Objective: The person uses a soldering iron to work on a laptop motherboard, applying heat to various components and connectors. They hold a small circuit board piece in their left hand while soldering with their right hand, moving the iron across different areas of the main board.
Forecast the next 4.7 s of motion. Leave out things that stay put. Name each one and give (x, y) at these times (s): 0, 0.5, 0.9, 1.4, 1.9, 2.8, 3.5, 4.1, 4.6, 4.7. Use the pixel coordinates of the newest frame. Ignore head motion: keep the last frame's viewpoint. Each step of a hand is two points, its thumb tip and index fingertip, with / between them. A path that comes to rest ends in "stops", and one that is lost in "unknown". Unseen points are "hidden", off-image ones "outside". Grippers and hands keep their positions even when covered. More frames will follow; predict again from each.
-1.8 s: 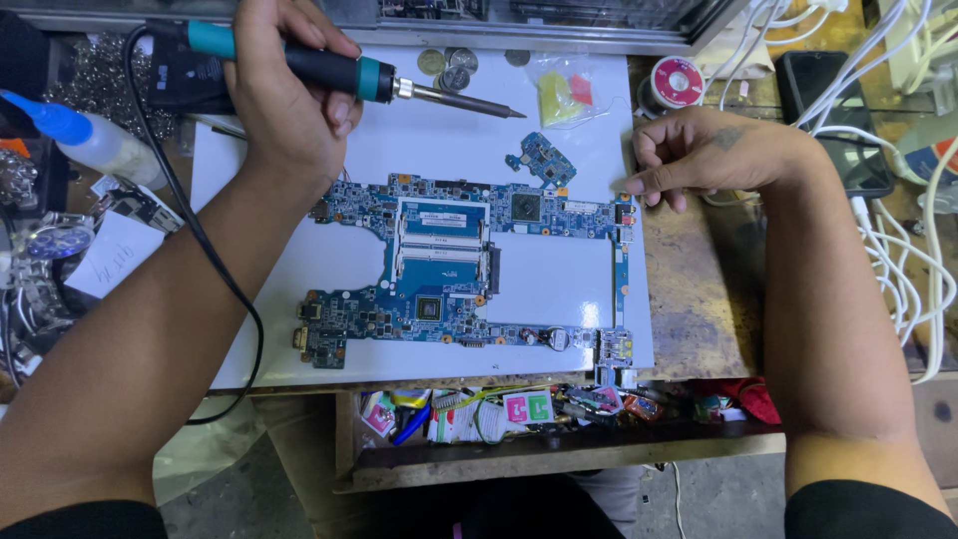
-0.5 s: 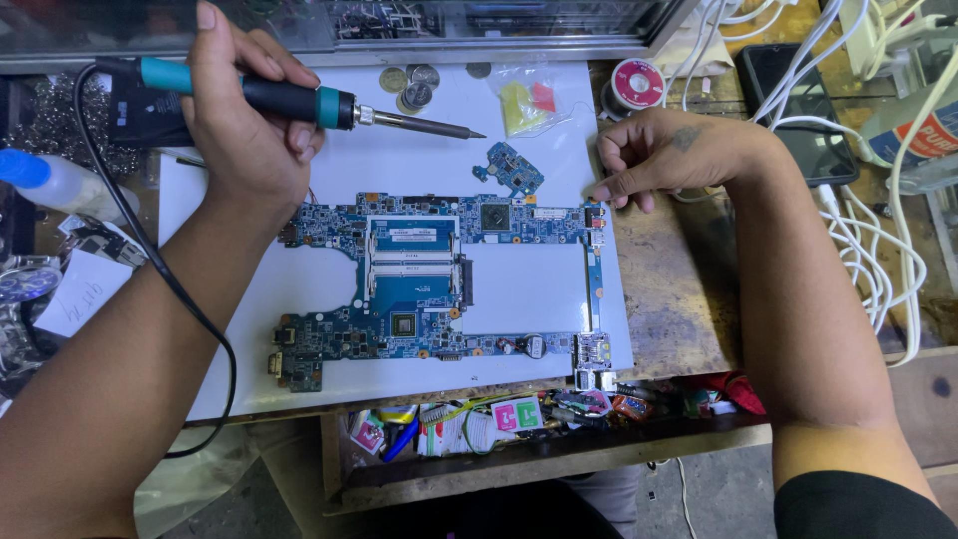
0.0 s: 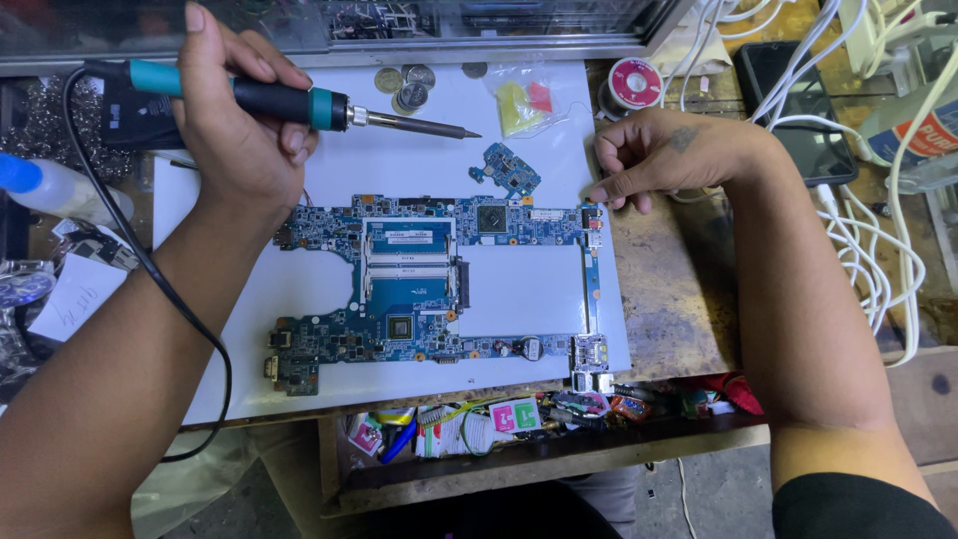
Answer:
teal and black soldering iron: (302, 106) (310, 118) (353, 163) (357, 160) (370, 169) (416, 249) (387, 186) (401, 205) (401, 213) (406, 215)
left hand: (180, 18)/(253, 76) (195, 41)/(261, 103) (256, 71)/(310, 137) (265, 72)/(315, 141) (300, 96)/(333, 152) (398, 261)/(395, 266) (337, 119)/(355, 178) (353, 151)/(375, 203) (354, 170)/(370, 212) (361, 176)/(373, 215)
right hand: (598, 199)/(631, 189) (609, 200)/(596, 194) (611, 203)/(576, 197) stops

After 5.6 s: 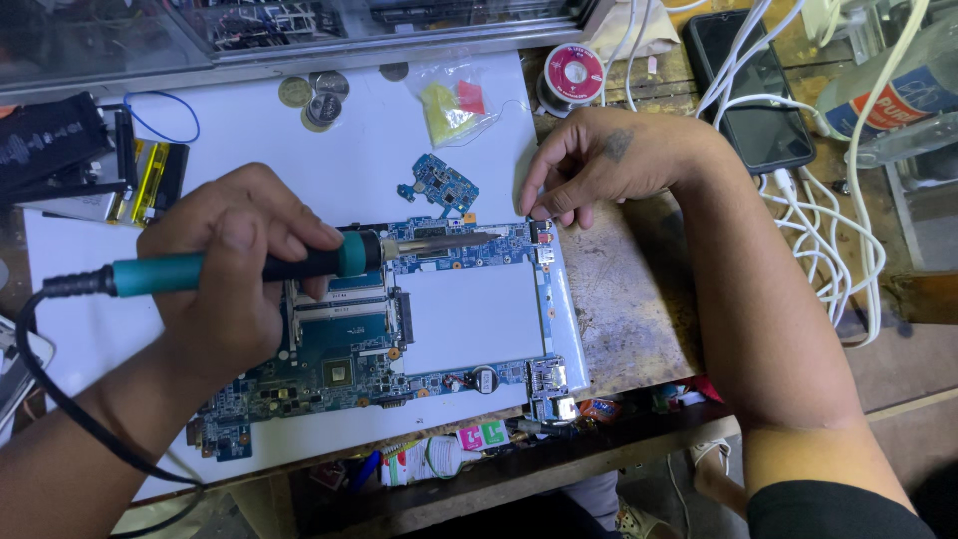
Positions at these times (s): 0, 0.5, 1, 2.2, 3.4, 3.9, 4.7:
teal and black soldering iron: (314, 259) (328, 274) (325, 280) (330, 280) (321, 280) stops
left hand: (237, 209)/(285, 262) (271, 247)/(303, 270) (281, 259)/(301, 281) (275, 262)/(306, 281) (266, 265)/(294, 289) (265, 256)/(293, 282) (247, 248)/(283, 275)

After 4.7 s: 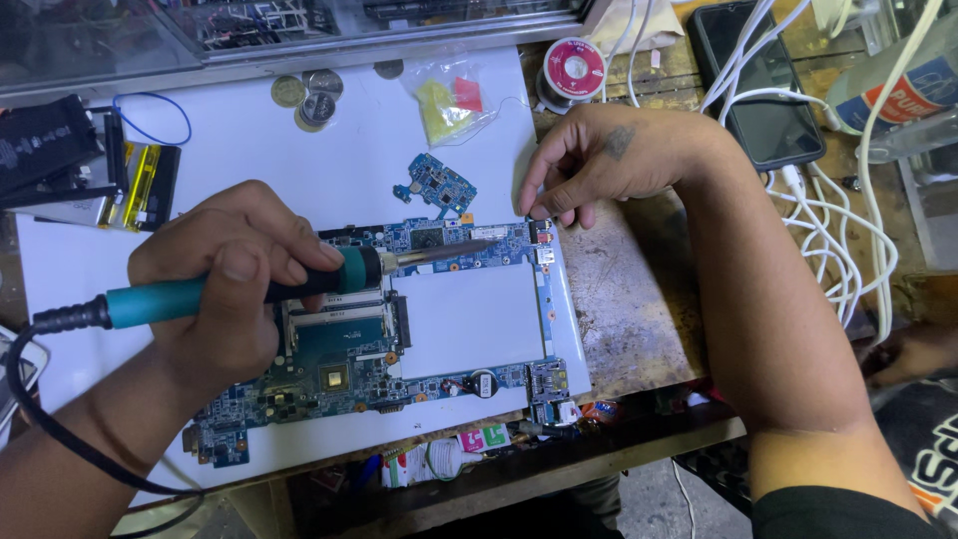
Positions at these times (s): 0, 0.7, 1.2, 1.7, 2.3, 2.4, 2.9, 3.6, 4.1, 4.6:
teal and black soldering iron: (311, 277) (312, 270) (291, 256) (310, 275) (337, 318) (340, 318) (343, 326) (330, 312) (284, 274) (321, 334)
left hand: (235, 253)/(275, 279) (228, 243)/(281, 274) (201, 205)/(254, 236) (239, 208)/(271, 259) (304, 258)/(315, 307) (309, 260)/(318, 310) (314, 267)/(322, 319) (281, 252)/(306, 305) (194, 253)/(252, 275) (280, 354)/(306, 343)

